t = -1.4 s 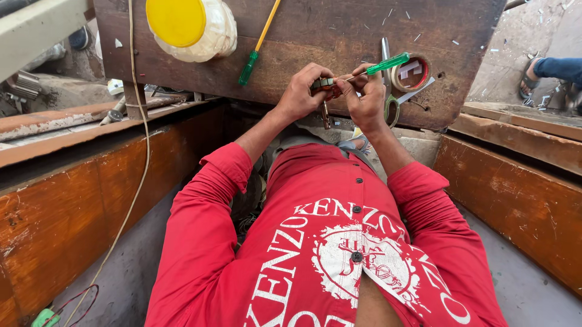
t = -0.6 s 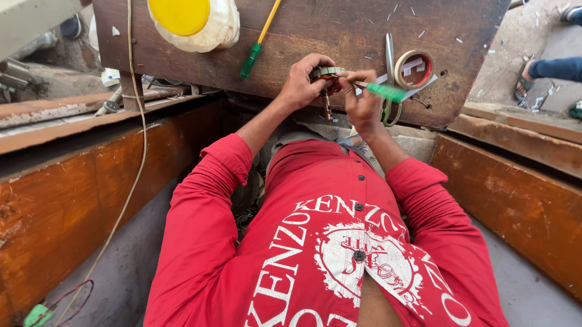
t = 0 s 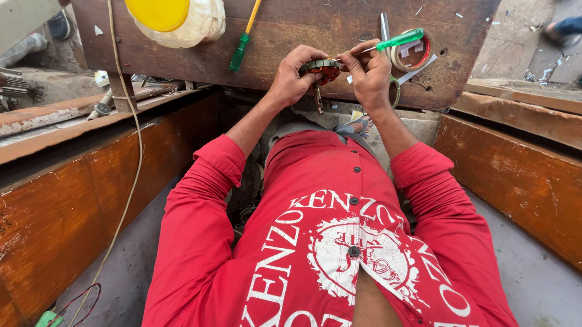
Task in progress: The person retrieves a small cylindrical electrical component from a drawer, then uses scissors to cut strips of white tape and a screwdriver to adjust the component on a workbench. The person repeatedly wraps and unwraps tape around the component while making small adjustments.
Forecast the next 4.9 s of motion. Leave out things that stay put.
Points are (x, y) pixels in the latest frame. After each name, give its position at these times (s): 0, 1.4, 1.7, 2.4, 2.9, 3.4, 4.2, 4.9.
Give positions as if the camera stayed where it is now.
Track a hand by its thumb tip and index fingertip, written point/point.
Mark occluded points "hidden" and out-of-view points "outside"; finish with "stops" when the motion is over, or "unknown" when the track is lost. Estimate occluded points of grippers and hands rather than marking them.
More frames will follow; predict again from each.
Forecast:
round motor stator with copper windings and shaft: (320, 69) (330, 70) (329, 72) (324, 72) (324, 69) (323, 71) (322, 75) (320, 92)
small green-handled screwdriver: (382, 45) (364, 35) stops
small white insulation strip: hidden hidden (430, 53) (333, 78) (332, 73) (330, 74) hidden hidden
left hand: (319, 77)/(324, 58) (324, 79)/(331, 62) (323, 80)/(333, 62) (326, 81)/(331, 62) (326, 76)/(329, 61) (327, 77)/(327, 63) (327, 83)/(331, 68) (321, 105)/(319, 84)
right hand: (346, 56)/(354, 50) (400, 49)/(408, 45) (386, 48)/(391, 46) (338, 82)/(336, 77) (337, 80)/(335, 73) (337, 79)/(333, 74) (336, 85)/(333, 77) (326, 100)/(331, 80)

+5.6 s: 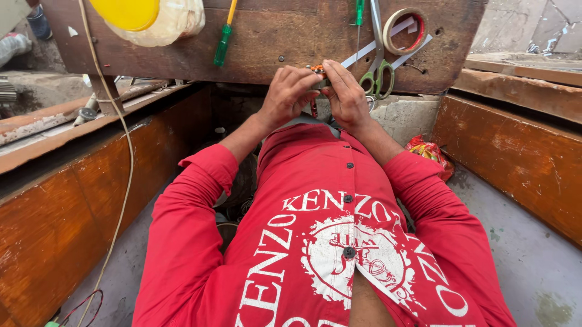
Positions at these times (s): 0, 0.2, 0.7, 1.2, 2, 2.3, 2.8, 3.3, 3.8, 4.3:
round motor stator with copper windings and shaft: (317, 78) (320, 71) (318, 48) (315, 49) (316, 53) (312, 52) (316, 54) (316, 51) (316, 51) (297, 40)
small green-handled screwdriver: (359, 20) (359, 20) (362, 16) (366, 27) (368, 40) (349, 62) (376, 39) (340, 89) (371, 16) (337, 22)
left hand: (316, 94)/(318, 77) (317, 86)/(319, 69) (318, 54)/(316, 30) (318, 56)/(322, 36) (314, 59)/(321, 40) (318, 59)/(321, 40) (317, 63)/(322, 43) (315, 59)/(320, 40) (315, 59)/(319, 39) (301, 26)/(299, 10)
right hand: (326, 86)/(325, 62) (326, 81)/(326, 56) (357, 39)/(361, 37) (331, 38)/(342, 31) (330, 44)/(338, 42) (325, 55)/(329, 55) (338, 48)/(346, 44) (327, 66)/(330, 64) (352, 41)/(357, 39) (406, 30)/(407, 24)

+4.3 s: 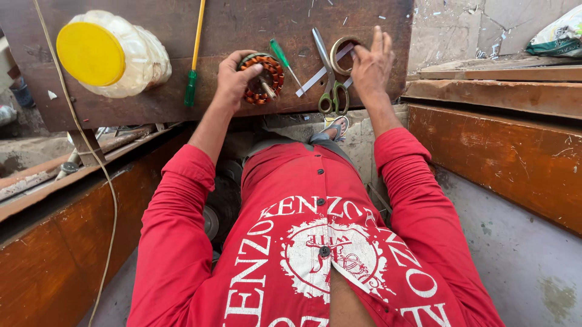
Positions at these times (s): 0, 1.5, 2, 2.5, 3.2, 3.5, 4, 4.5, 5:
scissors with olive-green handles: (331, 76) (331, 76) (331, 76) (331, 75) (315, 95) (315, 92) (318, 97) (319, 95) (385, 61)
small white insulation strip: hidden hidden (347, 61) (306, 87) (306, 72) (308, 72) (306, 73) (308, 76) (310, 82)
left hand: (261, 68)/(258, 55) (234, 73)/(224, 60) (266, 92)/(262, 82) (307, 89)/(310, 78) (303, 71)/(306, 64) (304, 72)/(307, 66) (302, 71)/(306, 63) (303, 74)/(304, 67) (308, 83)/(311, 77)
right hand: (357, 57)/(356, 53) (349, 61)/(349, 51) (349, 60)/(351, 57) (330, 102)/(338, 75) (304, 130)/(318, 86) (305, 129)/(319, 85) (307, 132)/(321, 87) (312, 123)/(322, 88) (318, 89)/(318, 79)

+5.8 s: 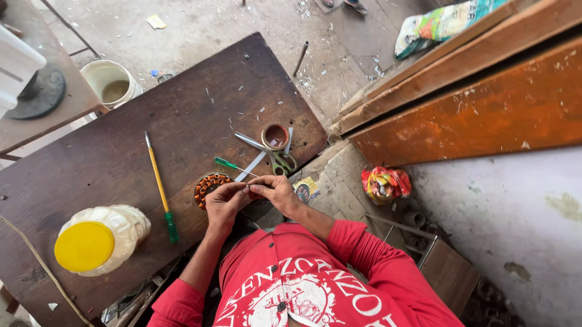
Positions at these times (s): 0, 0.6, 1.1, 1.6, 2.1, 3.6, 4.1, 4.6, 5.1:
round motor stator with copper windings and shaft: (211, 189) (211, 189) (211, 189) (211, 189) (240, 189) (244, 198) (237, 209) (233, 212) (230, 211)
small white insulation strip: (247, 187) (248, 183) (246, 178) (259, 177) (270, 176) (244, 199) hidden hidden hidden
left hand: (245, 191)/(244, 185) (244, 190)/(238, 174) (243, 186)/(231, 170) (201, 174)/(177, 164) (235, 183)/(230, 175) (244, 204)/(241, 194) (240, 210)/(236, 198) (234, 215)/(233, 201) (232, 213)/(231, 202)
right hand: (254, 187)/(248, 184) (253, 184)/(249, 181) (252, 184)/(249, 177) (270, 179)/(274, 175) (272, 179)/(272, 174) (249, 202)/(243, 199) (248, 210)/(241, 205) (243, 215)/(239, 210) (242, 214)/(235, 210)

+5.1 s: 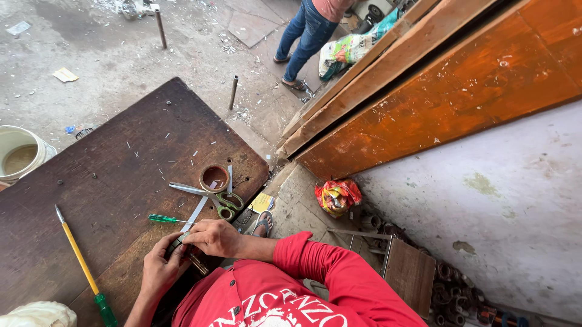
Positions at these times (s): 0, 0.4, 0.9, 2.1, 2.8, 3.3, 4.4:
round motor stator with copper windings and shaft: (181, 243) (176, 244) (172, 243) (154, 256) (157, 257) (149, 258) (161, 276)
small green-handled screwdriver: (175, 220) (175, 220) (175, 220) (175, 220) (175, 220) (175, 220) (236, 240)
left hand: (184, 245)/(181, 233) (185, 251)/(180, 235) (191, 251)/(187, 236) (206, 245)/(193, 238) (205, 241)/(193, 235) (202, 240)/(189, 227) (212, 273)/(185, 268)
right hand: (193, 243)/(185, 241) (195, 246)/(185, 243) (197, 245)/(188, 228) (210, 237)/(199, 227) (212, 233)/(200, 226) (202, 207)/(204, 201) (234, 250)/(241, 235)

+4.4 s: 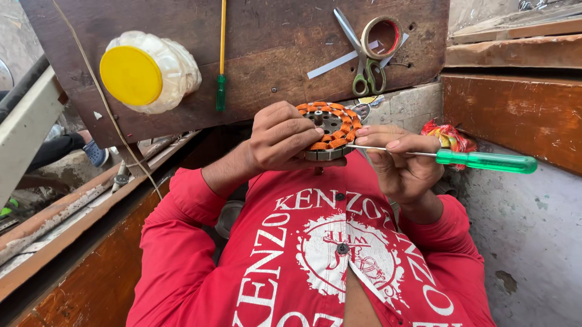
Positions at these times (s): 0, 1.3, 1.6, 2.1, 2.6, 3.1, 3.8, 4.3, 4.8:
round motor stator with copper windings and shaft: (326, 130) (317, 131) (317, 131) (312, 131) (313, 127) (310, 126) (310, 130) (311, 127) (273, 75)
small green-handled screwdriver: (446, 157) (391, 151) (371, 164) (398, 136) (375, 134) (388, 126) (353, 155) (378, 128) (329, 27)
left hand: (335, 154)/(320, 132) (331, 153)/(315, 129) (328, 152)/(315, 128) (322, 144)/(313, 122) (314, 141)/(317, 113) (317, 140)/(312, 116) (314, 141)/(313, 118) (315, 139)/(314, 113) (273, 61)/(271, 56)
right hand: (374, 150)/(397, 141) (336, 145)/(352, 139) (326, 145)/(338, 144) (347, 138)/(360, 131) (329, 133)/(337, 129) (338, 132)/(350, 126) (310, 136)/(318, 134) (330, 128)/(341, 122) (330, 52)/(331, 42)

